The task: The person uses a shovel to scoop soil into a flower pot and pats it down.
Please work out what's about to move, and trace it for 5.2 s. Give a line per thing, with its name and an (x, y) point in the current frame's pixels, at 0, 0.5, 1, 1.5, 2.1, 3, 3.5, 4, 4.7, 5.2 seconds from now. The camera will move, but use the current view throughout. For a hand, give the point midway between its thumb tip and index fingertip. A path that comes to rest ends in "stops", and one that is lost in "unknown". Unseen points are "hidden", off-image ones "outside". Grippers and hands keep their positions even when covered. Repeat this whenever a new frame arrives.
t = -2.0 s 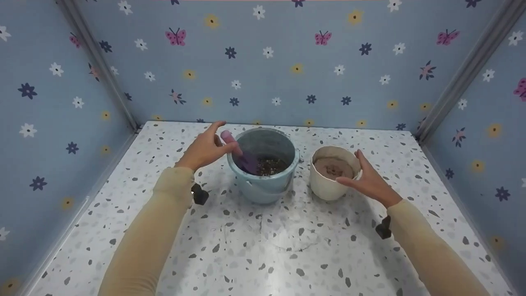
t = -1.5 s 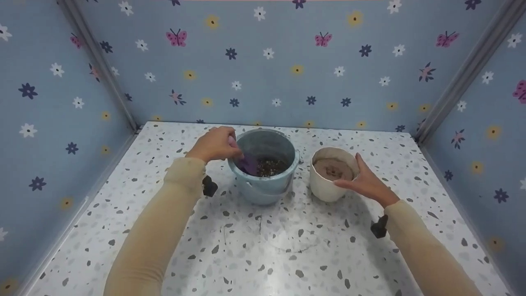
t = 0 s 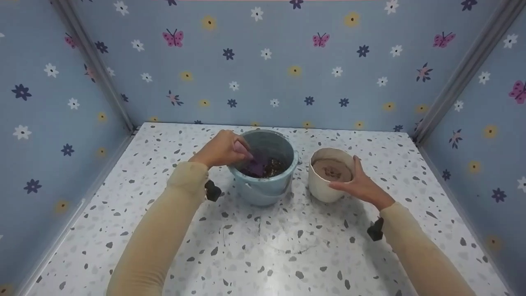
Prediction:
small purple shovel with pink handle: (250, 158) (254, 161) (254, 163) (255, 162) (256, 161) (247, 157) (246, 152) (250, 140) (293, 140) (308, 150)
left hand: (242, 152) (247, 156) (249, 157) (248, 157) (249, 158) (239, 152) (235, 146) (236, 135) (279, 134) (296, 145)

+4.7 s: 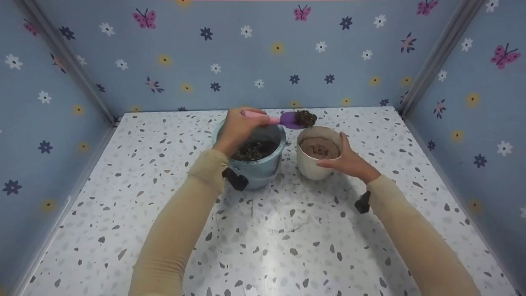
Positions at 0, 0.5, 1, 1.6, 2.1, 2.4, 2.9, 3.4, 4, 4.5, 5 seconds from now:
small purple shovel with pink handle: (279, 120) (294, 129) (301, 137) (306, 139) (305, 137) (305, 136) (300, 134) (300, 135) (293, 117) (257, 109) (233, 118)
left hand: (263, 114) (282, 124) (291, 135) (299, 135) (297, 132) (296, 130) (292, 131) (292, 135) (280, 118) (245, 111) (221, 116)

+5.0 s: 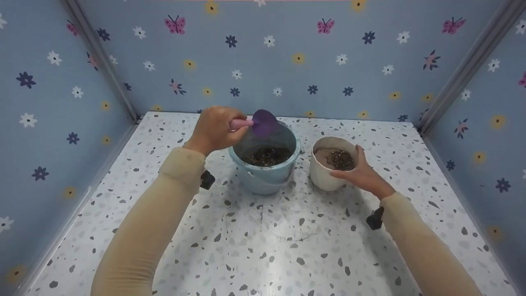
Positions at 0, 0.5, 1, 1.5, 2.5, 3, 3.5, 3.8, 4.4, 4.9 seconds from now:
small purple shovel with pink handle: (252, 123) (247, 138) (244, 144) (246, 148) (251, 152) (255, 153) (256, 153) (254, 150) (250, 146) (249, 140)
left hand: (241, 120) (238, 133) (237, 137) (239, 144) (247, 147) (247, 145) (246, 144) (244, 142) (238, 138) (238, 134)

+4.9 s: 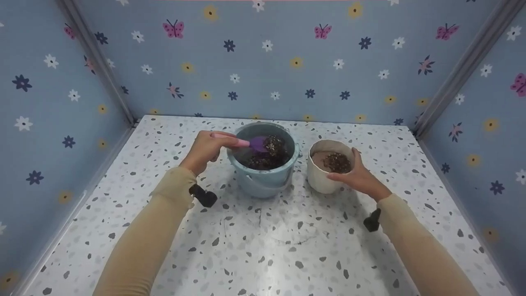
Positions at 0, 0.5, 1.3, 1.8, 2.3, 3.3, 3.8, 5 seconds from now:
small purple shovel with pink handle: (248, 144) (252, 132) (291, 132) (303, 140) (305, 145) (302, 141) (306, 138) (305, 134)
left hand: (237, 138) (239, 126) (277, 124) (293, 136) (295, 138) (294, 134) (297, 135) (293, 132)

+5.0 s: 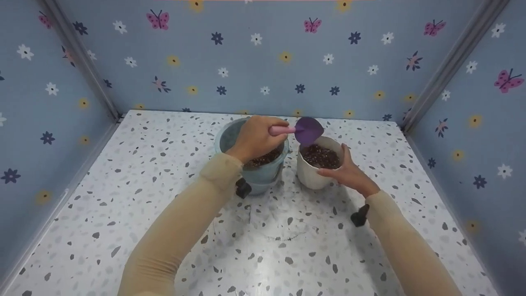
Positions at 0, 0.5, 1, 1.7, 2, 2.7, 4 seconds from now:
small purple shovel with pink handle: (294, 130) (261, 118) (259, 131) (265, 142) (254, 135) (263, 144) (239, 137)
left hand: (282, 127) (249, 111) (251, 119) (257, 136) (244, 127) (252, 133) (231, 128)

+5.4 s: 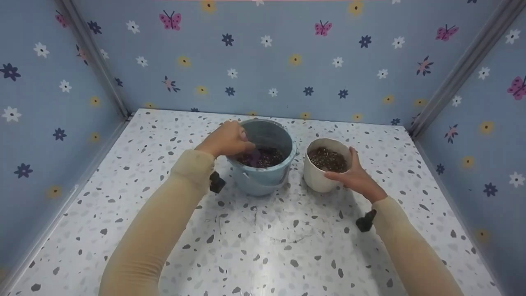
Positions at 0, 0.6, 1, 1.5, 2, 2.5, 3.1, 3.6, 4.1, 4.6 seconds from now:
small purple shovel with pink handle: (249, 149) (249, 151) (251, 151) (253, 152) (253, 149) (250, 148) (247, 143) (246, 137) (261, 129) (289, 134)
left hand: (238, 143) (237, 141) (243, 144) (244, 143) (242, 140) (238, 139) (233, 135) (231, 127) (246, 120) (273, 125)

